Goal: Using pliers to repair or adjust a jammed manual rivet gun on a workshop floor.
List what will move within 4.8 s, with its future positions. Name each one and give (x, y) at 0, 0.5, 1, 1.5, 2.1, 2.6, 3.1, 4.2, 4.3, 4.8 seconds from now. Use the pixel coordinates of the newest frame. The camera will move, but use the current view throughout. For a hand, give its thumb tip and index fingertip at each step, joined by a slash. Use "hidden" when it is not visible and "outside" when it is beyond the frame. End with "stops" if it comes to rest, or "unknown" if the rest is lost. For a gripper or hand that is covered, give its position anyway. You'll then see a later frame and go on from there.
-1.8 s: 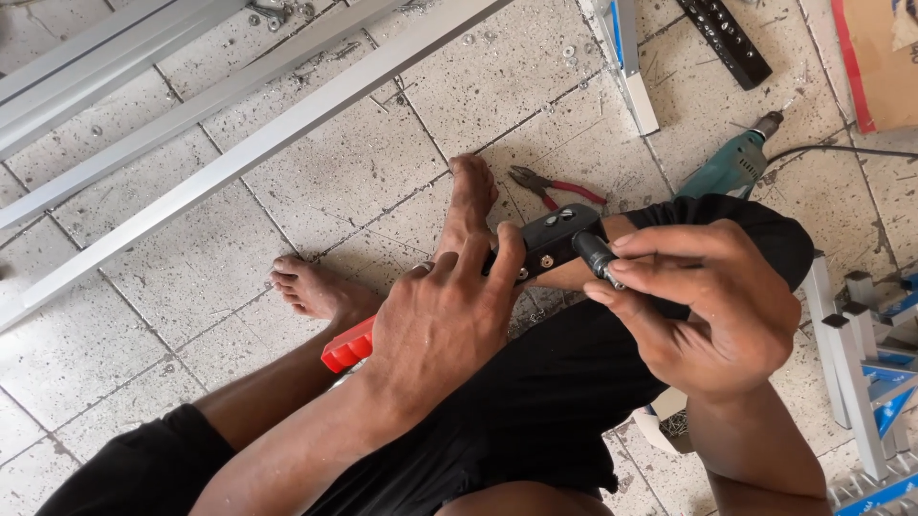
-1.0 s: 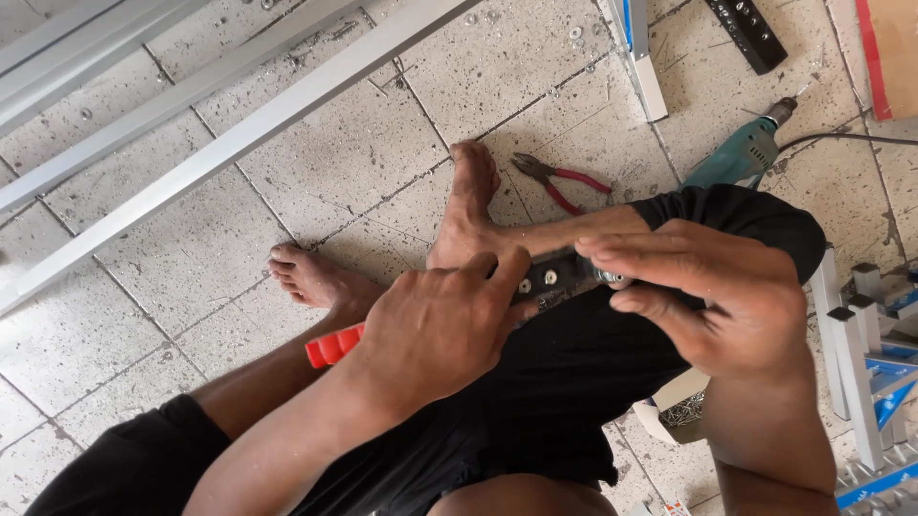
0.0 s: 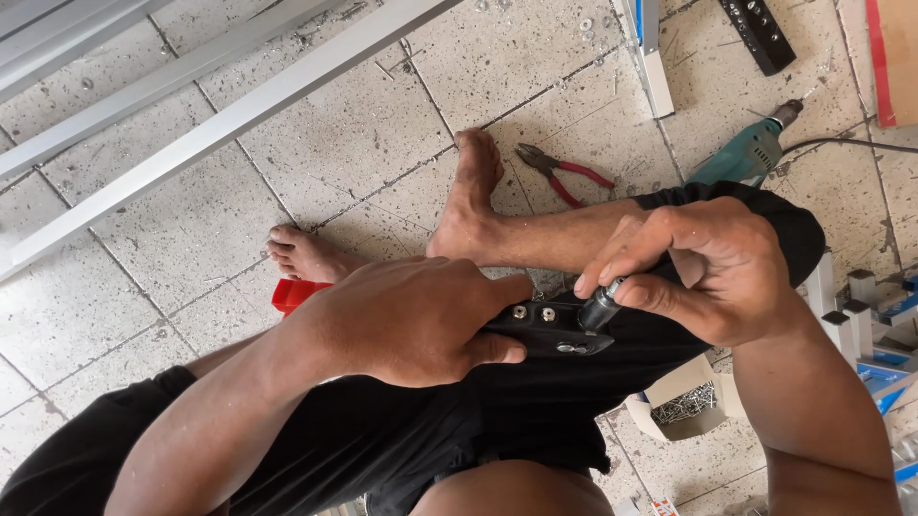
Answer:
black rivet gun with red handles: (522, 327) (519, 328) (517, 322) (509, 323) (498, 340) (488, 330) (388, 253) (336, 143) (324, 140) (339, 157)
red-handled pliers: (556, 169) (556, 169) (556, 169) (556, 169) (556, 169) (556, 169) (559, 167) (541, 257) (519, 285) (434, 306)
left hand: (513, 355)/(494, 326) (510, 359)/(493, 333) (513, 346)/(482, 329) (508, 340)/(480, 330) (492, 364)/(472, 346) (482, 352)/(448, 343) (414, 283)/(392, 278) (346, 155)/(325, 54) (335, 149)/(308, 52) (335, 153)/(330, 70)
right hand: (617, 308)/(624, 281) (614, 290)/(609, 274) (602, 280)/(611, 264) (597, 288)/(602, 265) (595, 339)/(598, 285) (570, 313)/(581, 289) (574, 209)/(600, 172) (547, 314)/(515, 320) (555, 339)/(500, 296) (511, 347)/(471, 368)

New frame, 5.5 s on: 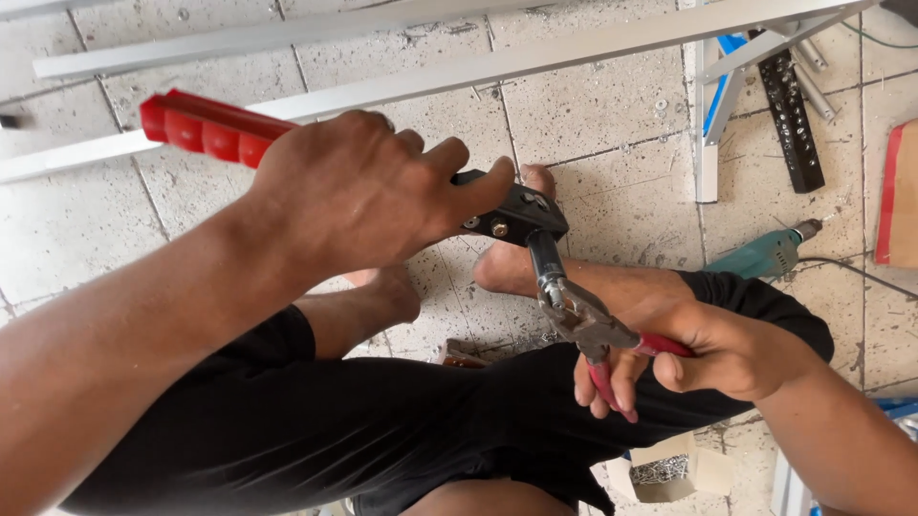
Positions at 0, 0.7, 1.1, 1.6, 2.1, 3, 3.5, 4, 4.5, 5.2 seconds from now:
black rivet gun with red handles: (470, 204) (483, 185) (493, 186) (481, 216) (497, 234) (518, 195) (504, 242) (515, 247) (536, 218) (507, 241)
red-handled pliers: (602, 335) (588, 302) (576, 314) (599, 326) (614, 354) (582, 306) (623, 341) (610, 365) (598, 298) (602, 341)
left hand: (424, 176)/(499, 151) (478, 188)/(502, 136) (494, 204)/(523, 133) (437, 210)/(476, 184) (452, 208)/(514, 193) (510, 213)/(540, 142) (444, 253)/(472, 223) (461, 225)/(516, 206) (489, 229)/(551, 168) (450, 232)/(531, 201)
right hand: (662, 368)/(638, 405) (595, 346)/(597, 370) (570, 360)/(553, 387) (623, 366)/(568, 401) (637, 393)/(656, 415) (521, 348)/(510, 380) (659, 383)/(620, 414) (635, 410)/(663, 425) (568, 340)/(537, 368) (620, 380)/(638, 406)

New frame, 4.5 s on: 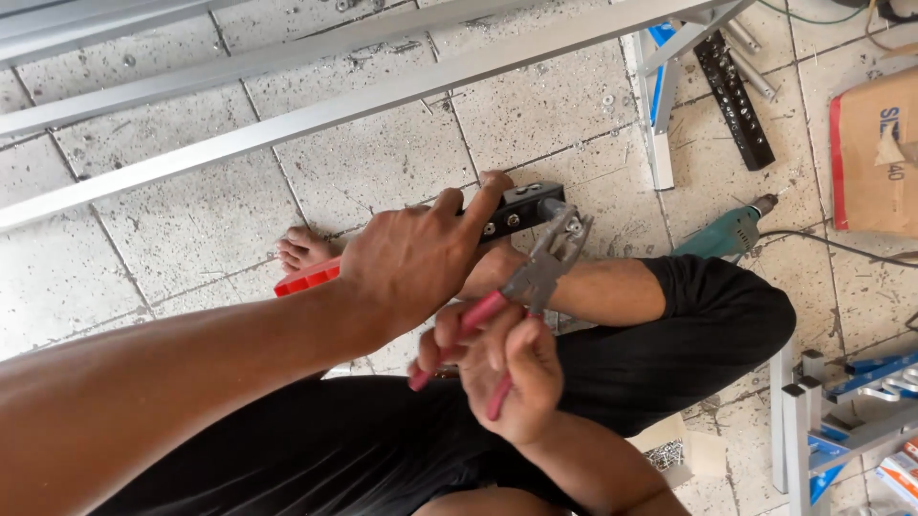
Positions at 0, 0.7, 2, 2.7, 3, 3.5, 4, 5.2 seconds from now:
black rivet gun with red handles: (485, 219) (460, 245) (447, 258) (463, 180) (474, 162) (477, 165) (494, 195) (434, 69)
red-handled pliers: (528, 287) (552, 329) (600, 218) (577, 230) (577, 230) (577, 230) (577, 230) hidden
left hand: (442, 235)/(491, 170) (404, 242)/(478, 203) (487, 306)/(470, 281) (505, 200)/(462, 210) (513, 188)/(472, 182) (503, 189)/(466, 148) (503, 218)/(479, 161) (413, 71)/(491, 20)
right hand: (520, 332)/(495, 363) (578, 364)/(600, 387) (593, 223)/(611, 234) (472, 277)/(489, 289) (442, 261)/(430, 248) (401, 217)/(400, 207) (503, 195)/(496, 195) (577, 204)/(572, 191)

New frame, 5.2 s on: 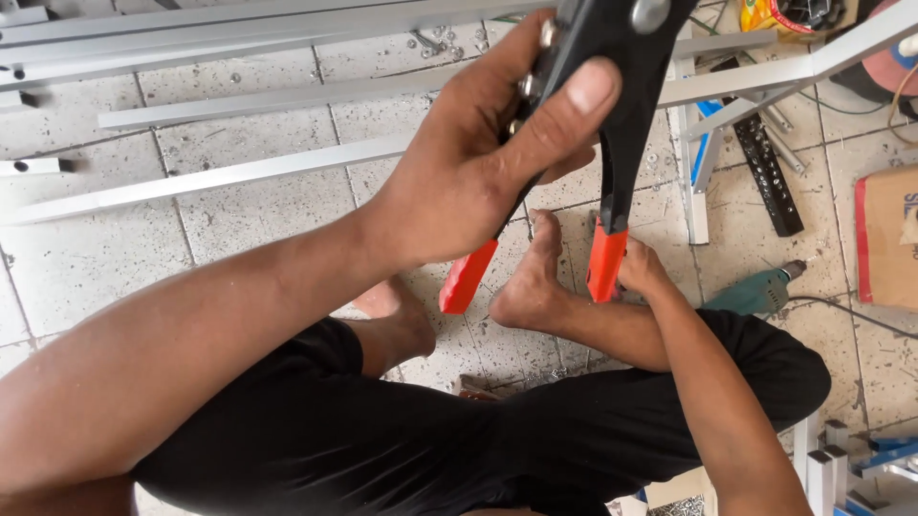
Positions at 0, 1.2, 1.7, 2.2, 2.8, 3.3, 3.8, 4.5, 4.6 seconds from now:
black rivet gun with red handles: (585, 100) (508, 142) (509, 148) (503, 160) (499, 197) (515, 243) (397, 135) (410, 110) (409, 114)
red-handled pliers: hidden (585, 314) (585, 300) (592, 310) (573, 332) (541, 369) (564, 361) (706, 243) (748, 262)
left hand: (589, 96)/(624, 73) (490, 155)/(538, 89) (492, 149)/(543, 90) (491, 141)/(538, 97) (496, 178)/(514, 151) (549, 222)/(556, 205) (398, 164)/(400, 142) (426, 145)/(418, 126) (426, 147)/(417, 123)
right hand: (605, 254)/(601, 242) (590, 364)/(592, 402) (583, 346)/(596, 377) (596, 341)/(603, 372) (558, 362)/(538, 373) (542, 419)/(511, 402) (542, 404)/(531, 371) (570, 349)/(644, 232) (578, 329)/(700, 221)

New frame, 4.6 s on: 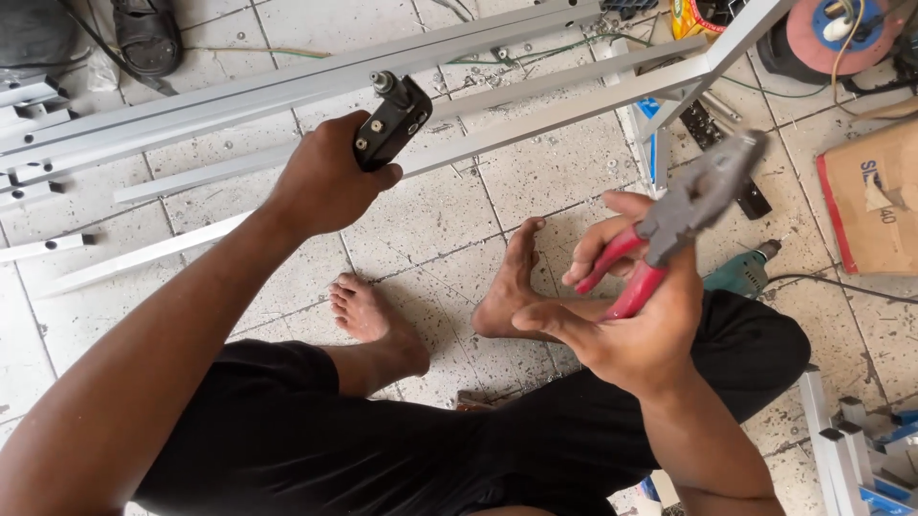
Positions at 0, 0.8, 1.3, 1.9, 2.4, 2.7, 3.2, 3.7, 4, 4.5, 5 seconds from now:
black rivet gun with red handles: (369, 146) (412, 163) (438, 181) (448, 195) (450, 198) (453, 207) (459, 257) (472, 283) (484, 302) (496, 328) (442, 252)
red-handled pliers: (667, 229) (520, 262) (504, 279) (509, 288) (520, 277) (517, 292) (494, 371) (485, 406) (490, 438) (498, 467) (528, 309)
left hand: (388, 173)/(378, 153) (406, 164)/(416, 137) (411, 186)/(442, 162) (428, 186)/(448, 172) (422, 201)/(442, 184) (429, 204)/(448, 189) (443, 239)/(460, 234) (466, 261)/(499, 255) (487, 293)/(504, 282) (483, 316)/(528, 305) (413, 266)/(424, 256)
right hand: (526, 312)/(615, 198) (514, 289)/(475, 315) (503, 315)/(448, 316) (499, 344)/(462, 319) (520, 315)/(481, 293) (504, 327)/(482, 345) (487, 450)/(478, 411) (470, 481)/(463, 444) (475, 489)/(464, 470) (493, 465)/(473, 500) (539, 370)/(485, 356)

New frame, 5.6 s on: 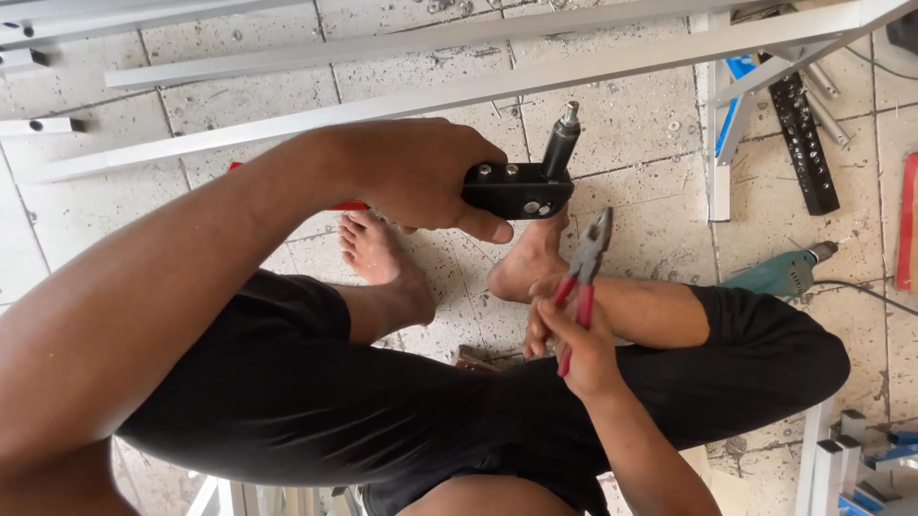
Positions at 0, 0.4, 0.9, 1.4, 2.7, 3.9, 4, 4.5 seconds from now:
black rivet gun with red handles: (479, 186) (477, 184) (488, 130) (504, 140) (501, 165) (531, 189) (528, 170) (544, 196)
red-handled pliers: (585, 268) (605, 254) (632, 180) (600, 120) (582, 207) (629, 210) (630, 211) (638, 371)
left hand: (499, 236)/(469, 214) (494, 230)/(466, 220) (474, 165)/(473, 130) (500, 178)/(488, 137) (474, 200)/(481, 147) (573, 221)/(576, 189) (558, 204)/(576, 148) (509, 181)/(620, 158)
right hand: (544, 305)/(534, 292) (557, 291)/(555, 269) (626, 213)/(655, 177) (626, 158)/(645, 146) (558, 243)/(592, 224) (625, 217)/(623, 220) (622, 217)/(603, 231) (690, 414)/(602, 386)

